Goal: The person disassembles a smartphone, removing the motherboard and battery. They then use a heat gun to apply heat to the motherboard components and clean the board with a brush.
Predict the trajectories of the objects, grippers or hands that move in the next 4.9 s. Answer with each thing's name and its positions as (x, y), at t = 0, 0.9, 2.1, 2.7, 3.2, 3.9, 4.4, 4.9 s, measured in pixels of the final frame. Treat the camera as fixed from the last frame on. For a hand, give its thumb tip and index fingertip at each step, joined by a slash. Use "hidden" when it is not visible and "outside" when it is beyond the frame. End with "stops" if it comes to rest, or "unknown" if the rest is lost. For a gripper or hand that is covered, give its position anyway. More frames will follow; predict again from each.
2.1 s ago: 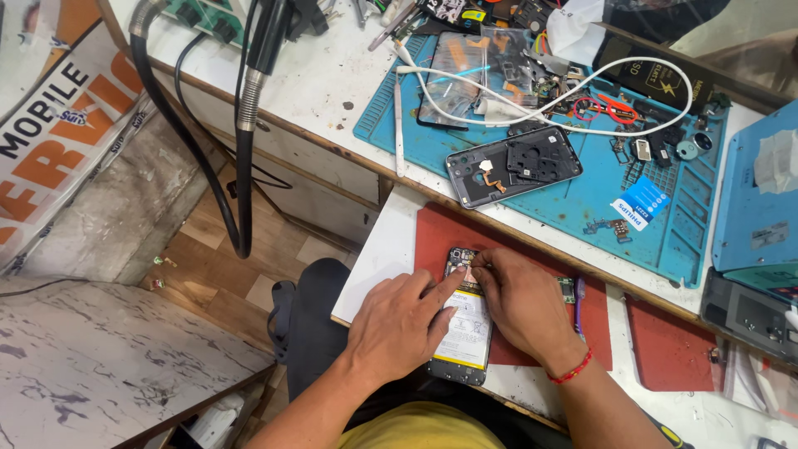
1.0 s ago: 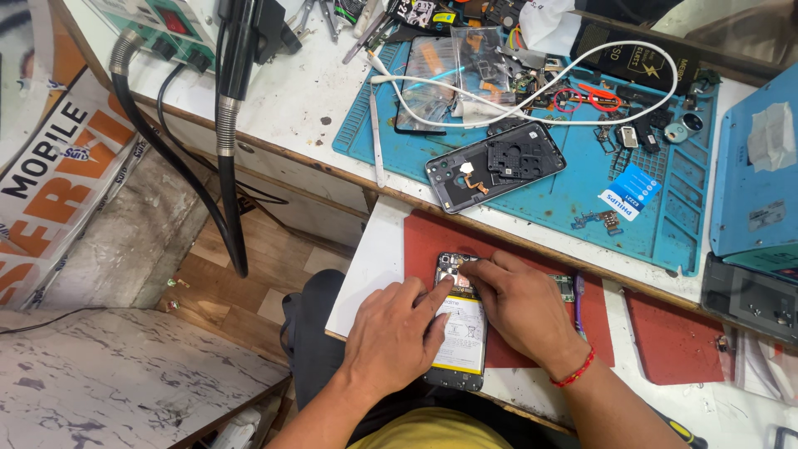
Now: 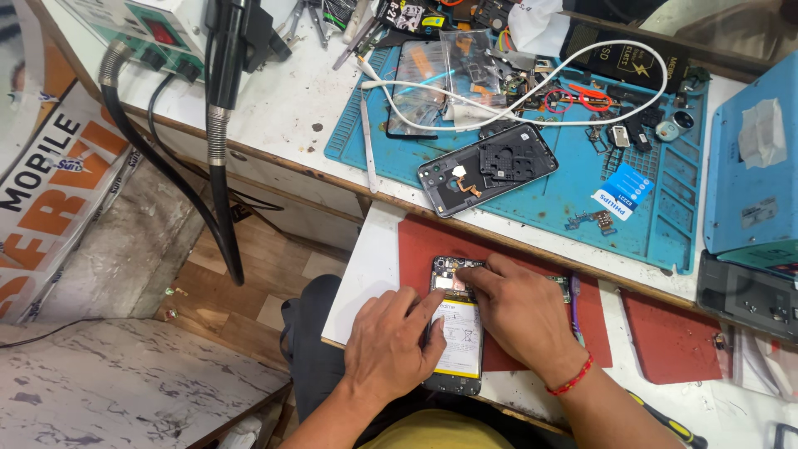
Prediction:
left hand: (440, 323)/(439, 293) (442, 324)/(442, 292) (444, 325)/(442, 291) (443, 329)/(443, 295) (440, 325)/(441, 291) (453, 323)/(442, 278) (443, 267)/(391, 146) (429, 290)/(428, 273)
right hand: (475, 288)/(463, 274) (461, 271)/(465, 267) (455, 279)/(459, 272) (497, 199)/(501, 194) (465, 271)/(471, 265) (449, 279)/(462, 273) (465, 285)/(476, 264) (452, 286)/(464, 272)

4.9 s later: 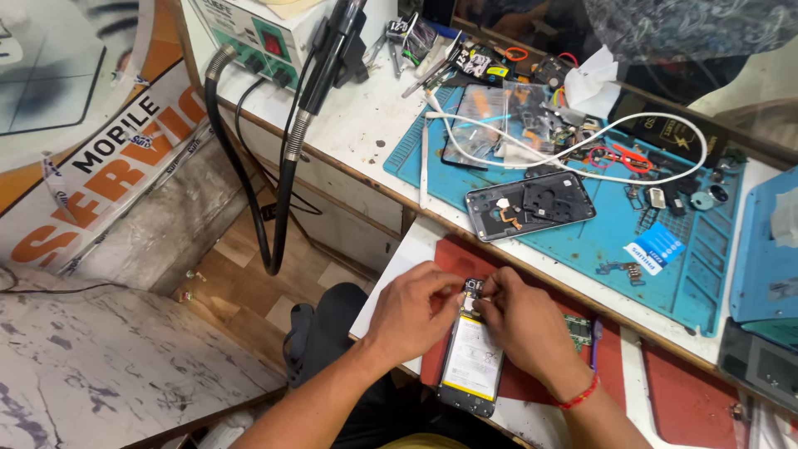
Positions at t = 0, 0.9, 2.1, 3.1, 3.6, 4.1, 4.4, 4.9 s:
left hand: (461, 299)/(461, 284) (473, 296)/(469, 294) (453, 305)/(448, 289) (461, 322)/(453, 298) stops
right hand: (478, 302)/(491, 292) (475, 299)/(488, 290) (477, 284)/(483, 280) (475, 286)/(483, 281) (478, 287)/(487, 284) (475, 287)/(481, 277) (476, 281)/(479, 278) (518, 223)/(524, 220)

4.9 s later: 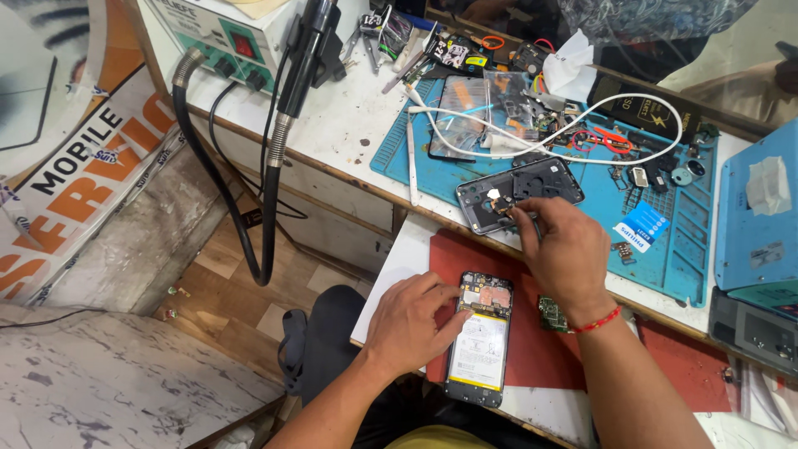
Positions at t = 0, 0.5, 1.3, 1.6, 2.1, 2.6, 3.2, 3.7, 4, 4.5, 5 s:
opened smartphone body with battery: (480, 339) (477, 335) (474, 335) (474, 335) (474, 341) (474, 335) (485, 344) (482, 317) (516, 332) (482, 326) (475, 338)
phone motherboard with copper shield: (486, 296) (486, 296) (486, 296) (486, 296) (486, 296) (486, 296) (486, 296) (511, 291) (508, 304) (503, 323) (508, 325)
left hand: (467, 315)/(458, 297) (463, 319)/(457, 291) (461, 318)/(456, 290) (461, 318)/(456, 291) (462, 321)/(457, 292) (465, 396)/(445, 335) (449, 352)/(456, 329) (462, 354)/(470, 316) (475, 365)/(499, 327) (471, 352)/(471, 320) (469, 354)/(472, 332)
right hand: (515, 213)/(521, 210) (516, 286)/(524, 283) (490, 313)/(495, 307) (486, 316)/(493, 307) (479, 317)/(488, 308) (470, 419)/(491, 343) (486, 406)/(494, 363) (580, 336)/(537, 319) (597, 320)/(541, 302) (541, 322)/(529, 307) (539, 333)/(546, 316)

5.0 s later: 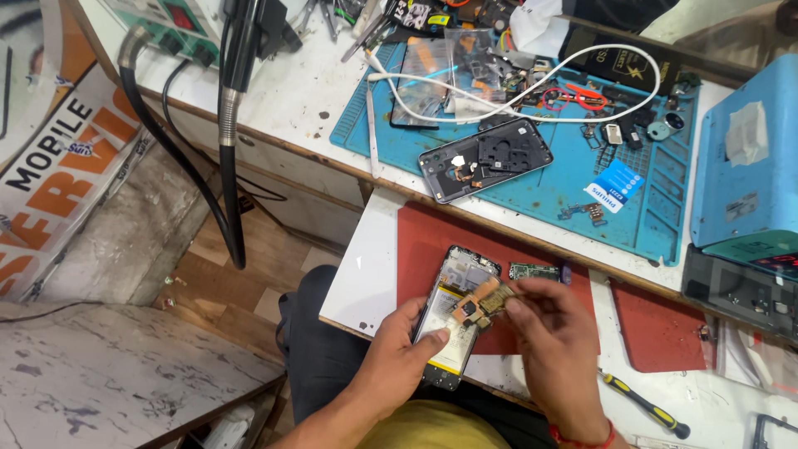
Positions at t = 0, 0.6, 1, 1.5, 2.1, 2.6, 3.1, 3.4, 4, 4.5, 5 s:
opened smartphone body with battery: (454, 317) (448, 311) (453, 314) (452, 319) (483, 329) (483, 329) (474, 335) (473, 336) (483, 329) stops
phone motherboard with copper shield: (485, 303) (462, 324) (464, 322) (457, 308) (487, 315) (488, 318) (480, 323) (478, 328) (488, 320) stops
black phone back cover: (485, 160) (485, 160) (485, 160) (485, 160) (485, 160) (485, 160) (490, 164) (489, 170) (457, 153) (330, 116) (303, 120)
left hand: (446, 333)/(451, 311) (451, 320)/(445, 304) (456, 321)/(451, 309) (441, 318)/(449, 313) (448, 288)/(435, 274) (472, 216)/(441, 160) (474, 213)/(471, 172) (467, 214)/(439, 148) (439, 199)/(408, 140) (336, 163)/(279, 126) (320, 155)/(262, 134)
right hand: (517, 309)/(524, 292) (497, 361)/(496, 361) (489, 337)/(488, 318) (492, 311)/(506, 278) (503, 335)/(491, 317) (504, 336)/(492, 318) (496, 338)/(484, 321) (495, 344)/(484, 324) (502, 335)/(496, 320) stops

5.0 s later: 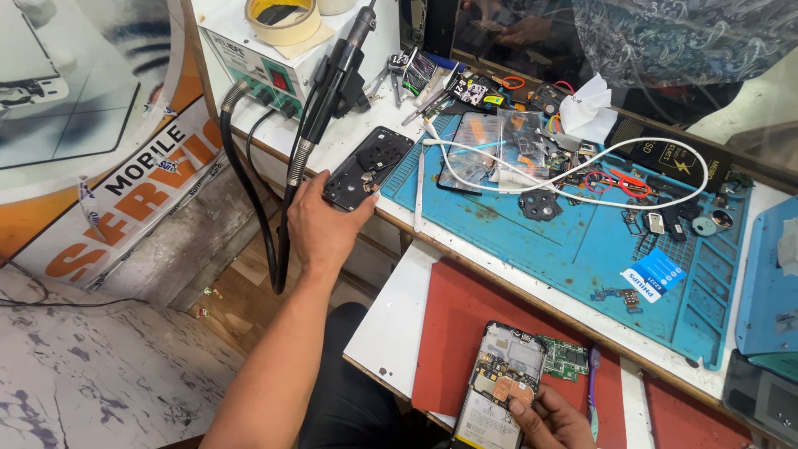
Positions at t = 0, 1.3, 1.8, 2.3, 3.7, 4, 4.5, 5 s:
opened smartphone body with battery: (500, 393) (503, 392) (482, 365) (473, 354) stops
phone motherboard with copper shield: (505, 384) (508, 380) (523, 374) (519, 375) (384, 165) (380, 141) (387, 142) (386, 145)
black phone back cover: (368, 168) (380, 154) stops
left hand: (374, 199)/(327, 174) (489, 396)/(487, 343) (469, 372)/(467, 324) (463, 357)/(468, 330) (378, 176)/(365, 153) (373, 146)/(361, 128) (379, 159)/(366, 136) (378, 152)/(370, 126)
right hand: (517, 403)/(512, 387) (523, 399)/(512, 378) (535, 393)/(533, 383) (547, 394)/(545, 369) (513, 400)/(525, 366) (510, 398)/(521, 364) stops

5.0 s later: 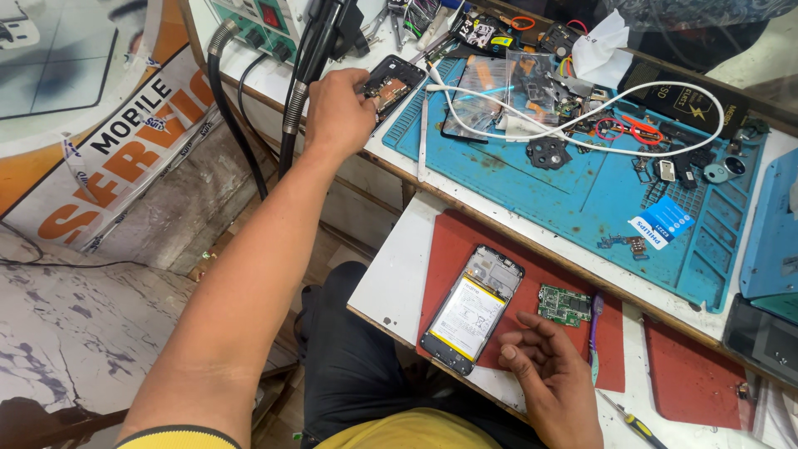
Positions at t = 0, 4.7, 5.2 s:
purple toothbrush: (594, 347) (587, 362) (572, 341)
right hand: (509, 352)/(518, 318) (572, 371)/(596, 363) (575, 368)/(576, 355)

